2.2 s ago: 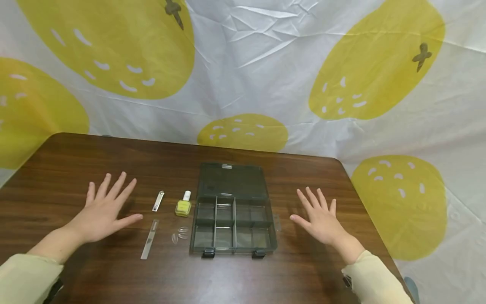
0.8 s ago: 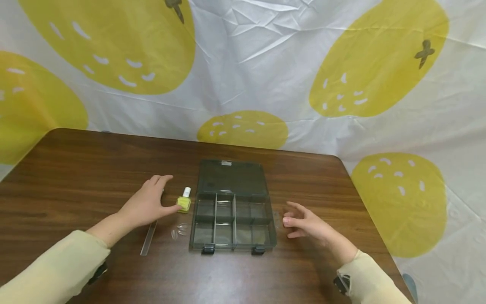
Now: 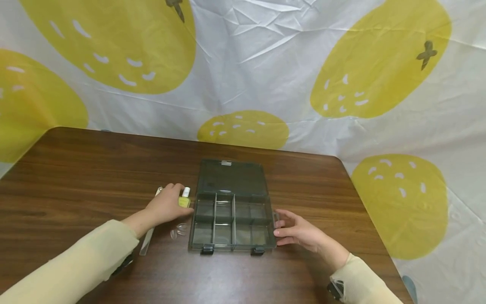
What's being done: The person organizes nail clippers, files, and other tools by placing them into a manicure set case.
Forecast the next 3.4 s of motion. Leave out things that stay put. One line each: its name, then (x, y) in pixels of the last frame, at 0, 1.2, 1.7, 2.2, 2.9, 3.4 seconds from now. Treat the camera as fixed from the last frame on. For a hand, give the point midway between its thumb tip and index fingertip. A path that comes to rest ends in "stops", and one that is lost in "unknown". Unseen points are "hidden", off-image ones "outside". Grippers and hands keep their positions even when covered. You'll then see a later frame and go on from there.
yellow nail polish bottle with white cap: (185, 200) (186, 193) (191, 191) (202, 191) (221, 190) (237, 192)
left hand: (194, 197) (191, 194) (196, 192) (206, 192) (224, 193) (239, 194)

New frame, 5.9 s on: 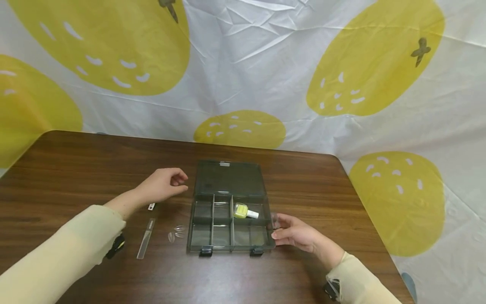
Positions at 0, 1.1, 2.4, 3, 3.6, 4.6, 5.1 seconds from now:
silver nail clippers: (153, 204) (155, 198) (168, 190) (173, 194) (187, 196) (214, 197) (219, 201)
left hand: (193, 183) (163, 194) (175, 188) (181, 190) (194, 192) (220, 194) (225, 195)

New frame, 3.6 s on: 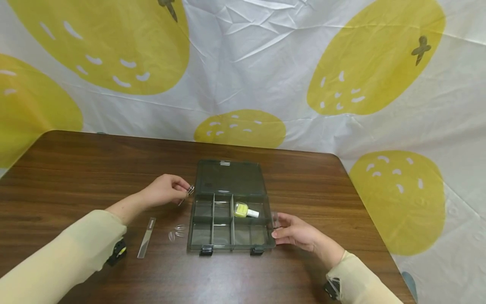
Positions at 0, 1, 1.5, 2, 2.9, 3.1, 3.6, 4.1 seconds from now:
silver nail clippers: (187, 195) (214, 197) (219, 200) (223, 210) stops
left hand: (194, 191) (220, 193) (226, 194) (225, 193) (185, 195) (175, 202) (160, 221) (167, 218)

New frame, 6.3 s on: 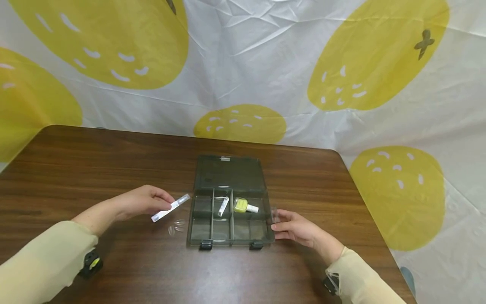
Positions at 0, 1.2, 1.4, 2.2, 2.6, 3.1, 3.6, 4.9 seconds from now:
glass nail file: (171, 208) (212, 209) (220, 208) (245, 218) (251, 222) (249, 233) stops
left hand: (180, 204) (219, 205) (225, 206) (248, 213) (255, 217) (255, 210) (230, 200) (186, 215)

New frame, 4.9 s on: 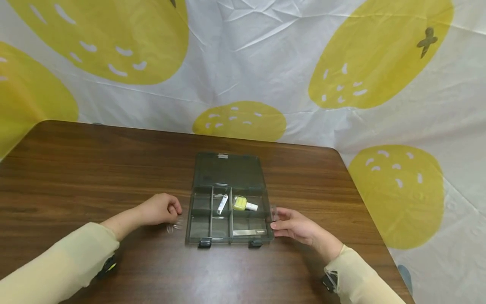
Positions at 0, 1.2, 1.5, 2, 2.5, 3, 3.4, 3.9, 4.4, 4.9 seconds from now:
clear artificial nail tip: (178, 220) (186, 210) (193, 209) (207, 211) (220, 216) (221, 229) stops
left hand: (185, 214) (191, 207) (198, 206) (211, 208) (222, 213) (219, 210) (199, 209) (185, 215) (185, 220) (185, 220)

